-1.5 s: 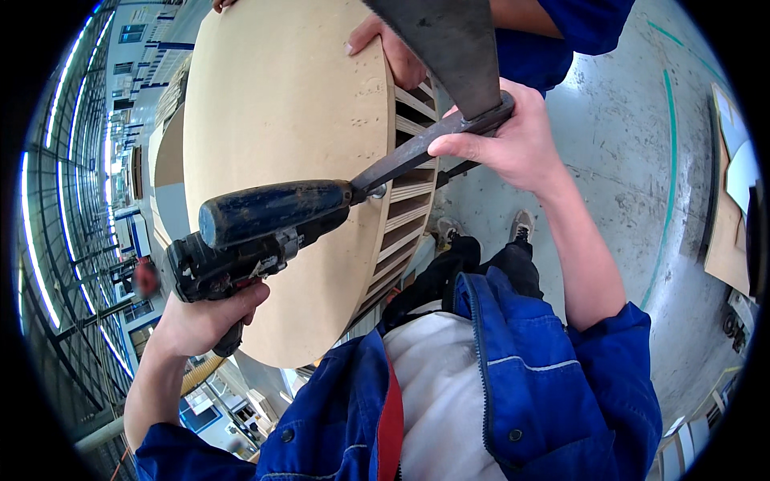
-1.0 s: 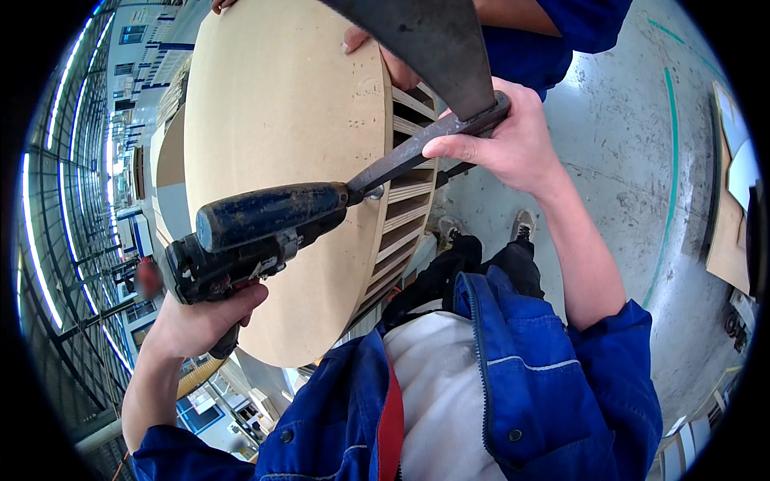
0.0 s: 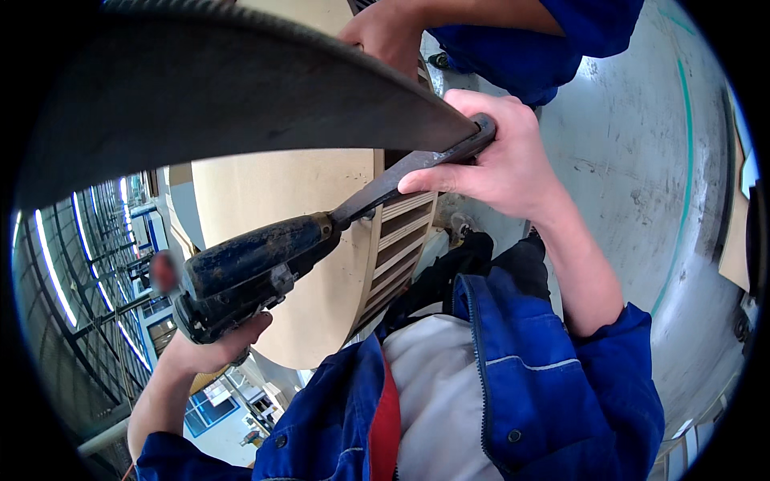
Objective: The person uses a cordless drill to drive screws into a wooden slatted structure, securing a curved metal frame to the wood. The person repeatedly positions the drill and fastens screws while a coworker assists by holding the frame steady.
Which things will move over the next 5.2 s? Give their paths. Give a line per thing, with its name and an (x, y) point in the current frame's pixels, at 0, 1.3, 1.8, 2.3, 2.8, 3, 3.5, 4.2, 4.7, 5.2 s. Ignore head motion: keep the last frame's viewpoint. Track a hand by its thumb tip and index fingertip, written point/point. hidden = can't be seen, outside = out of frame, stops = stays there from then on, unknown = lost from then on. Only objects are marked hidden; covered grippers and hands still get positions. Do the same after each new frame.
black and red cordless drill: (235, 303) (235, 309) (233, 310) (234, 308) (232, 307) (235, 307) (235, 307) (237, 305) (237, 308) (252, 291)
left hand: (265, 320)/(263, 304) (259, 325)/(259, 309) (259, 328)/(260, 321) (259, 321)/(257, 328) (260, 322)/(257, 331) (263, 318)/(258, 327) (265, 318)/(258, 326) (264, 320)/(257, 319) (266, 315)/(262, 322) (281, 319)/(278, 301)
right hand: (411, 186)/(431, 144) (399, 199)/(455, 159) (399, 201)/(450, 161) (400, 201)/(443, 158) (400, 205)/(440, 162) (398, 205)/(436, 164) (398, 205)/(440, 163) (398, 204)/(443, 163) (398, 205)/(448, 159) (408, 174)/(448, 145)

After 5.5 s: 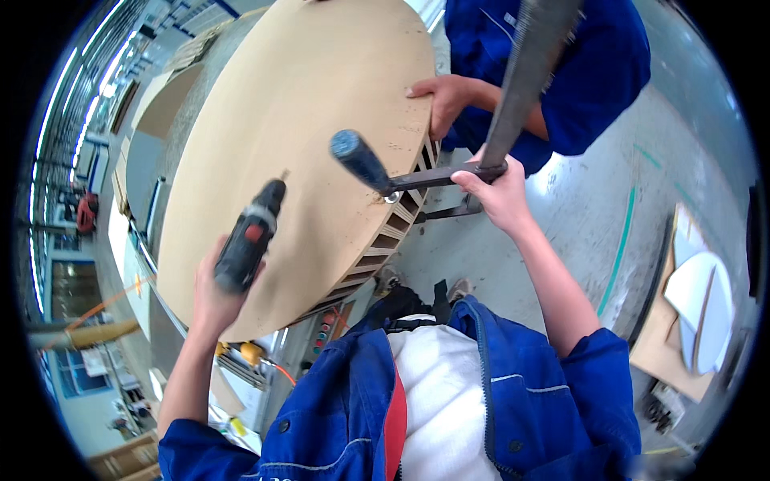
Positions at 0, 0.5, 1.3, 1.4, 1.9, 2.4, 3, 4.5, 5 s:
black and red cordless drill: (247, 244) (250, 220) (250, 220) (250, 220) (250, 220) (250, 220) (232, 233) (272, 207) (271, 205)
left hand: (253, 266)/(246, 237) (380, 249)/(368, 186) (312, 211)/(314, 196) (319, 189)/(322, 176) (338, 192)/(333, 186) (265, 254)/(255, 204) (258, 262)/(255, 244) (273, 250)/(278, 217) (268, 248)/(274, 215)
right hand: (450, 175)/(463, 170) (465, 170)/(474, 172) (486, 188)/(512, 156) (497, 205)/(521, 182) (447, 253)/(451, 243) (436, 252)/(440, 240) (512, 188)/(530, 172) (450, 146)/(453, 146) (464, 180)/(496, 174)

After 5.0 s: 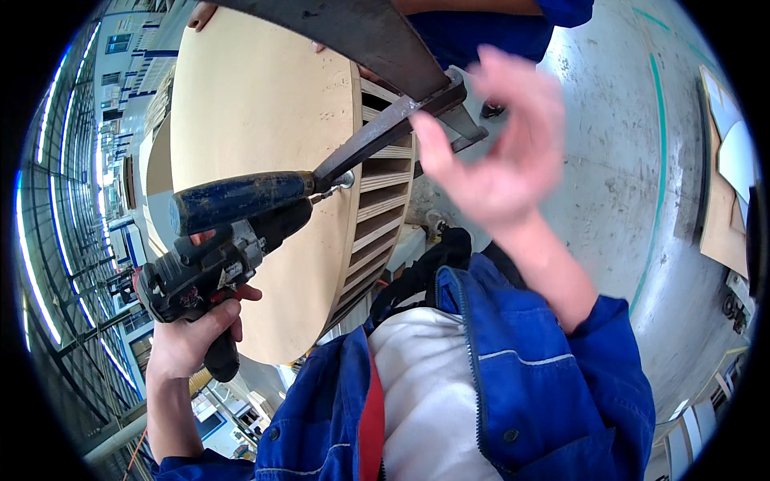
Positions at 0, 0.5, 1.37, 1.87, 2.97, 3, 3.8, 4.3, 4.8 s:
black and red cordless drill: (211, 267) (208, 267) (208, 272) (208, 277) (203, 285) (204, 285) (191, 258) (193, 259) (201, 279)
left hand: (236, 304)/(235, 261) (237, 306)/(234, 262) (235, 305)/(241, 284) (237, 310)/(239, 272) (236, 309)/(238, 287) (237, 309)/(239, 288) (218, 289)/(221, 279) (226, 292)/(226, 286) (236, 307)/(235, 294)
right hand: (415, 124)/(454, 95) (340, 203)/(343, 175) (339, 205)/(337, 181) (382, 121)/(389, 66) (373, 117)/(381, 106) (371, 119)/(381, 108) (369, 126)/(380, 114) (371, 120)/(379, 108) (367, 115)/(386, 104)

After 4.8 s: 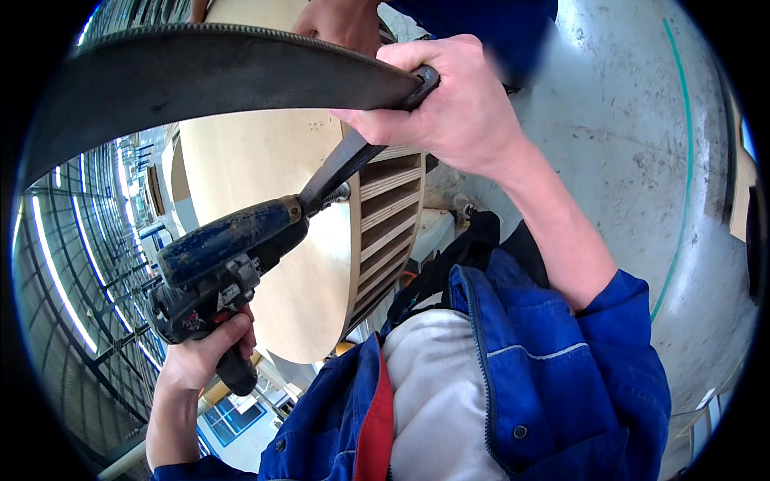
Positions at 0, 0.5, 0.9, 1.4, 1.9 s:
black and red cordless drill: (211, 298) (219, 306) (219, 313) (214, 313) (213, 308)
left hand: (247, 321)/(246, 308) (255, 328)/(257, 317) (259, 336)/(257, 333) (254, 333)/(252, 328) (253, 330)/(253, 322)
right hand: (350, 118)/(371, 102) (352, 132)/(381, 108) (354, 126)/(395, 110) (348, 139)/(383, 113) (339, 138)/(357, 113)

